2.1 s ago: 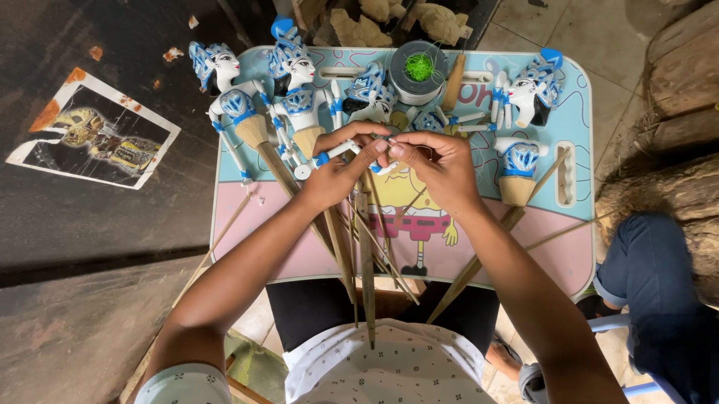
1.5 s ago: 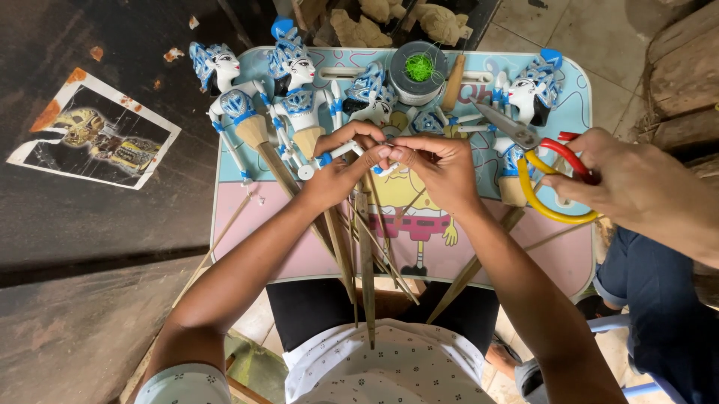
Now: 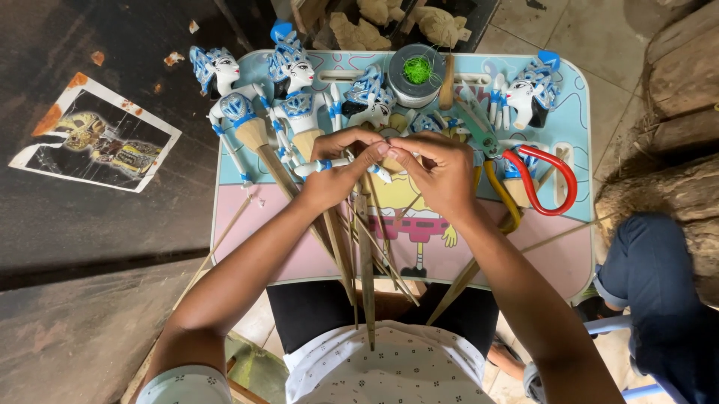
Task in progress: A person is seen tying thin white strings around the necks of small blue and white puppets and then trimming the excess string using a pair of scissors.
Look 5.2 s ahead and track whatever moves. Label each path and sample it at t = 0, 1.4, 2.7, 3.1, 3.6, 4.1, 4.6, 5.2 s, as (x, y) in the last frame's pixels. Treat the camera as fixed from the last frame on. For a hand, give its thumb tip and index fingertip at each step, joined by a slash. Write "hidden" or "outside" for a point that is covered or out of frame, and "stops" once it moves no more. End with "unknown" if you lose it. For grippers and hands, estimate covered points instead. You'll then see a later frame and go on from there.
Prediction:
left hand: (391, 142)/(391, 143) (391, 148)/(387, 132) (386, 143)/(389, 138) (386, 142)/(391, 141) (380, 140)/(385, 142) (379, 138)/(382, 138) (373, 132)/(379, 136) (377, 138)/(379, 140)

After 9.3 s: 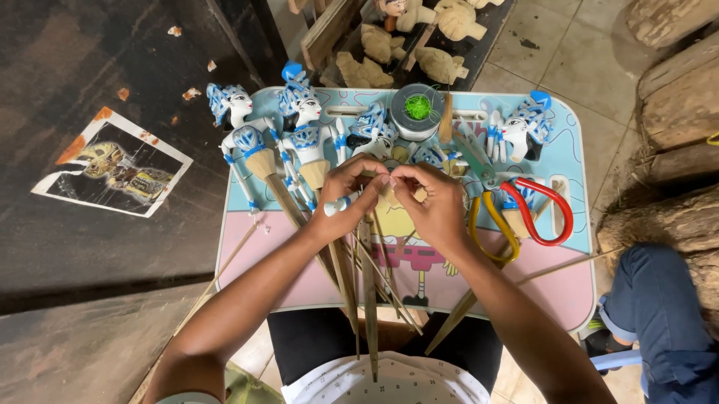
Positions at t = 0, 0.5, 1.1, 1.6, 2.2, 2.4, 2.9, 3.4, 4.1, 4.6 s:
blue and white jointed puppet arm: (340, 204) (336, 206) (343, 208) (352, 209) (345, 209) (343, 207) (358, 209) (350, 207) (327, 191) (324, 187)
left hand: (381, 177)/(386, 179) (384, 174)/(387, 176) (389, 178)/(387, 175) (390, 177)/(389, 173) (376, 172)/(380, 174) (374, 171)/(378, 173) (394, 184)/(395, 166) (382, 170)/(385, 173) (364, 158)/(370, 161) (361, 154)/(370, 159)
right hand: (397, 179)/(391, 177) (396, 181)/(390, 179) (399, 182)/(393, 178) (399, 183)/(395, 178) (393, 182)/(389, 177) (394, 183)/(391, 177) (397, 180)/(393, 176) (398, 183)/(395, 183) (409, 172)/(399, 160) (378, 208)/(375, 193)

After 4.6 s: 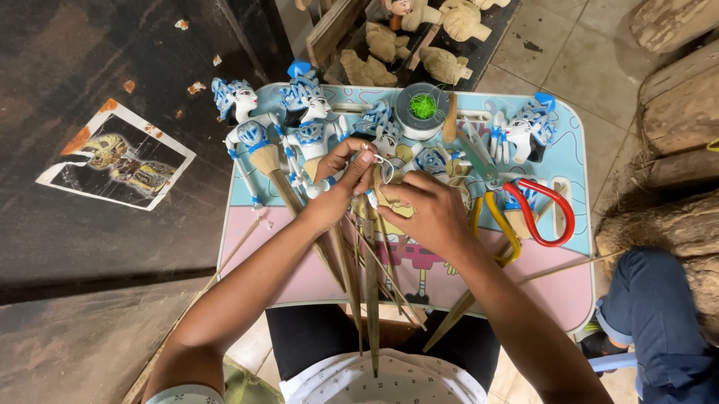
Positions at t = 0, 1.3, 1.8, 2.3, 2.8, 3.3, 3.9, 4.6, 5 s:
blue and white jointed puppet arm: (329, 183) (319, 176) (316, 170) (321, 176) (319, 174) (318, 167) (316, 166) (335, 171) (340, 174)
thin white string: (384, 166) (371, 159) (365, 159) (370, 164) (365, 165) (363, 166) (359, 169) (375, 179) (380, 187)
left hand: (367, 151)/(376, 157) (355, 144)/(366, 148) (344, 142)/(351, 142) (351, 146)/(355, 148) (345, 144)/(350, 150) (341, 143)/(346, 148) (338, 141)/(342, 146) (367, 178)/(362, 152) (375, 183)/(373, 159)
right hand: (383, 205)/(380, 191) (395, 196)/(395, 202) (424, 171)/(431, 178) (398, 191)/(397, 192) (388, 194)/(386, 196) (388, 190)/(384, 193) (391, 194)/(383, 189) (388, 184)/(386, 169) (389, 184)/(386, 184)

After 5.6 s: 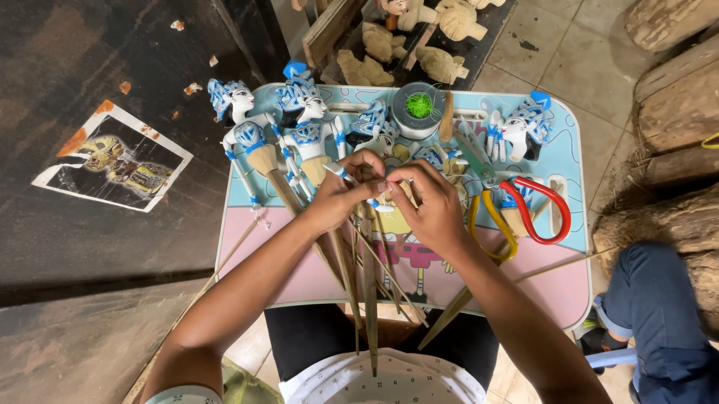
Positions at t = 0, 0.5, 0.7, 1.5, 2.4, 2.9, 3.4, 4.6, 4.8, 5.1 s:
blue and white jointed puppet arm: (345, 175) (346, 176) (338, 170) (329, 165) (319, 161) (353, 180) (349, 175) (327, 163) (341, 170) (346, 191)
thin white string: (385, 184) (386, 184) (377, 179) (370, 173) (365, 171) (376, 185) (386, 182) (408, 167) (411, 168) (401, 166)
left hand: (386, 185)/(383, 174) (386, 184)/(386, 180) (372, 171)/(371, 164) (359, 165)/(359, 156) (349, 156)/(346, 149) (331, 148)/(333, 146) (317, 144)/(323, 144) (343, 139)/(358, 153) (372, 162)/(378, 164) (358, 183)/(388, 172)
right hand: (391, 179)/(390, 178) (394, 178)/(391, 178) (390, 190)/(391, 185) (397, 188)/(395, 194) (395, 197)/(399, 195) (398, 194)/(399, 192) (416, 191)/(416, 191) (449, 148)/(458, 158) (451, 145)/(453, 163) (445, 148)/(447, 157)

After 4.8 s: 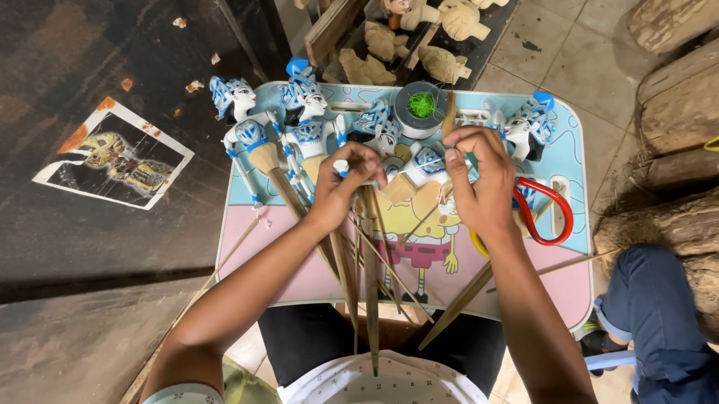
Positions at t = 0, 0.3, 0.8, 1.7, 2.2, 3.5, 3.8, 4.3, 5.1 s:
blue and white jointed puppet arm: (343, 169) (348, 191) (356, 227) (355, 228) (353, 228) (346, 230) (348, 227) hidden hidden
thin white string: (413, 168) (403, 167) (403, 176) (397, 170) (380, 170) (376, 164) (387, 164) (389, 163) (392, 169)
thin bamboo control rod: (422, 221) (422, 221) (422, 221) (422, 221) (422, 221) (412, 254) (418, 241) (424, 237) (413, 222)
left hand: (374, 162)/(380, 164) (360, 183)/(390, 173) (394, 184)/(398, 170) (386, 168)/(388, 164) (369, 155)/(376, 147) (355, 149)/(378, 143) (369, 156)/(382, 143) (382, 167)/(376, 150) (388, 169)/(384, 166)
right hand: (454, 146)/(455, 164) (448, 148)/(449, 157) (407, 174)/(407, 173) (429, 168)/(424, 175) (389, 189)/(386, 180) (380, 200)/(378, 200) (394, 195)/(398, 187) (402, 195)/(403, 184) (400, 172)/(393, 163)

